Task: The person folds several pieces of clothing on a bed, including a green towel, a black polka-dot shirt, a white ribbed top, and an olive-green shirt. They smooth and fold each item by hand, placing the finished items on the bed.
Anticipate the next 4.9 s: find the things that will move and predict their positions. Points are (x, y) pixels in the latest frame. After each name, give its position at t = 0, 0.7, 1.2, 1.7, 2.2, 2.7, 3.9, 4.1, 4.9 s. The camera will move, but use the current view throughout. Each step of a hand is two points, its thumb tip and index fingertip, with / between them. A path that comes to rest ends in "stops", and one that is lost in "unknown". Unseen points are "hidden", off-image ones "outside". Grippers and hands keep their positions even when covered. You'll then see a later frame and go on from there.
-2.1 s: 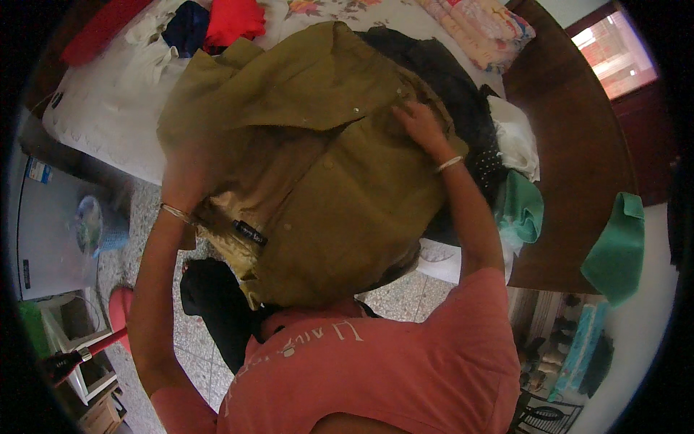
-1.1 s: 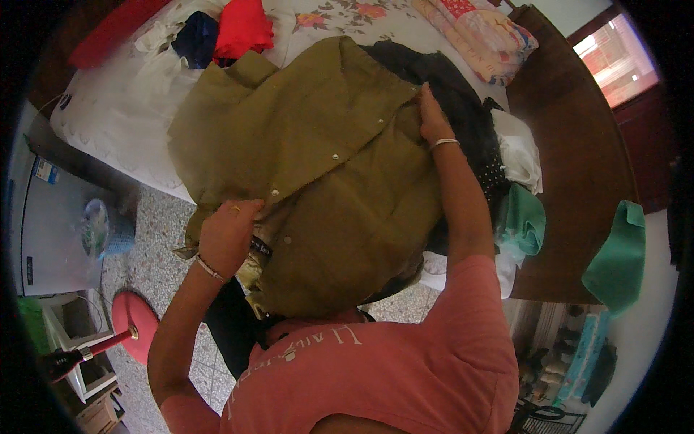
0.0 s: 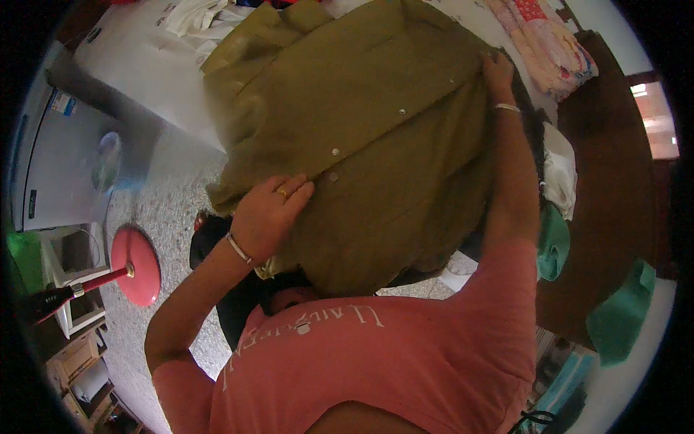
olive-green button shirt: (352, 146) (353, 141) (381, 125) (387, 114) (401, 113) (418, 131) (419, 130) (418, 130) (417, 152)
left hand: (289, 207)/(306, 187) (204, 168)/(232, 164) (251, 117)/(251, 92) (280, 91)/(276, 57) (308, 115)/(310, 87) (321, 119)/(324, 92) (399, 337)/(411, 283) (407, 312)/(408, 258) (428, 351)/(444, 336)
right hand: (480, 54)/(488, 55) (461, 74)/(473, 71) (519, 32)/(530, 30) (501, 82)/(509, 79) (511, 83)/(523, 70) (514, 178)/(520, 180) (497, 244)/(490, 216) (499, 242)/(492, 213) (504, 254)/(497, 229)

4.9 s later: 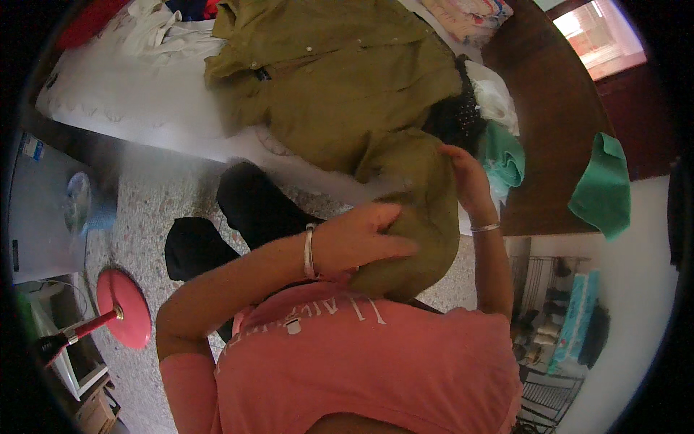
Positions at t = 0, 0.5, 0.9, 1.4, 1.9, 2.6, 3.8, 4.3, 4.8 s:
olive-green button shirt: (342, 87) (339, 67) (336, 71) (328, 67) (326, 66) (333, 82) (341, 75) (343, 75) (337, 75)
left hand: (410, 249)/(422, 235) outside (360, 164)/(348, 118) (343, 178)/(356, 157) (301, 148)/(308, 133) outside outside (261, 63)/(273, 55) (243, 61)/(259, 40)
right hand: (455, 161)/(441, 144) (422, 92)/(418, 93) (395, 89)/(400, 96) (394, 86)/(400, 87) (294, 69)/(300, 45) unknown

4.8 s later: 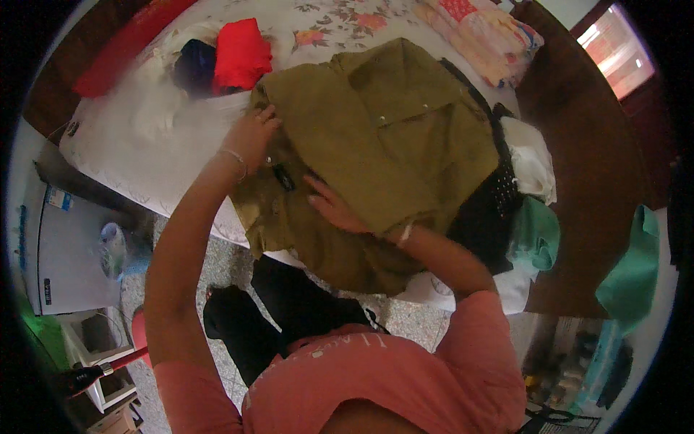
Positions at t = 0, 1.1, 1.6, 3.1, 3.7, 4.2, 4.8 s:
olive-green button shirt: (363, 163) (356, 162) (328, 151) (360, 140) (386, 138) (386, 137) (377, 138)
left hand: (261, 146)/(275, 120) (243, 204)/(243, 198) (166, 133)/(161, 120) (392, 196)/(401, 166) (419, 145)/(418, 139) (396, 110)/(395, 110) (380, 104)/(382, 101)
right hand: (318, 204)/(312, 182) (484, 134)/(480, 142) (463, 156)/(456, 163) (455, 149)/(446, 151) (458, 147)/(452, 137) (450, 149)/(458, 126) (433, 151)/(439, 134)

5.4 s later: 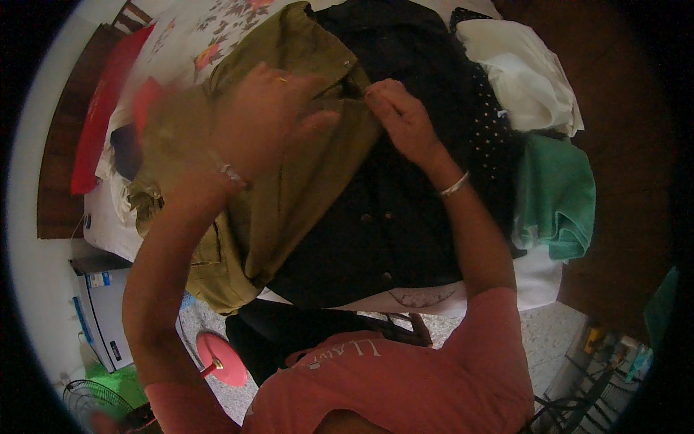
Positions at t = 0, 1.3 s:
left hand: (314, 113)/(313, 82) (341, 70)/(356, 54)
right hand: (370, 99)/(372, 103) (383, 112)/(388, 101)

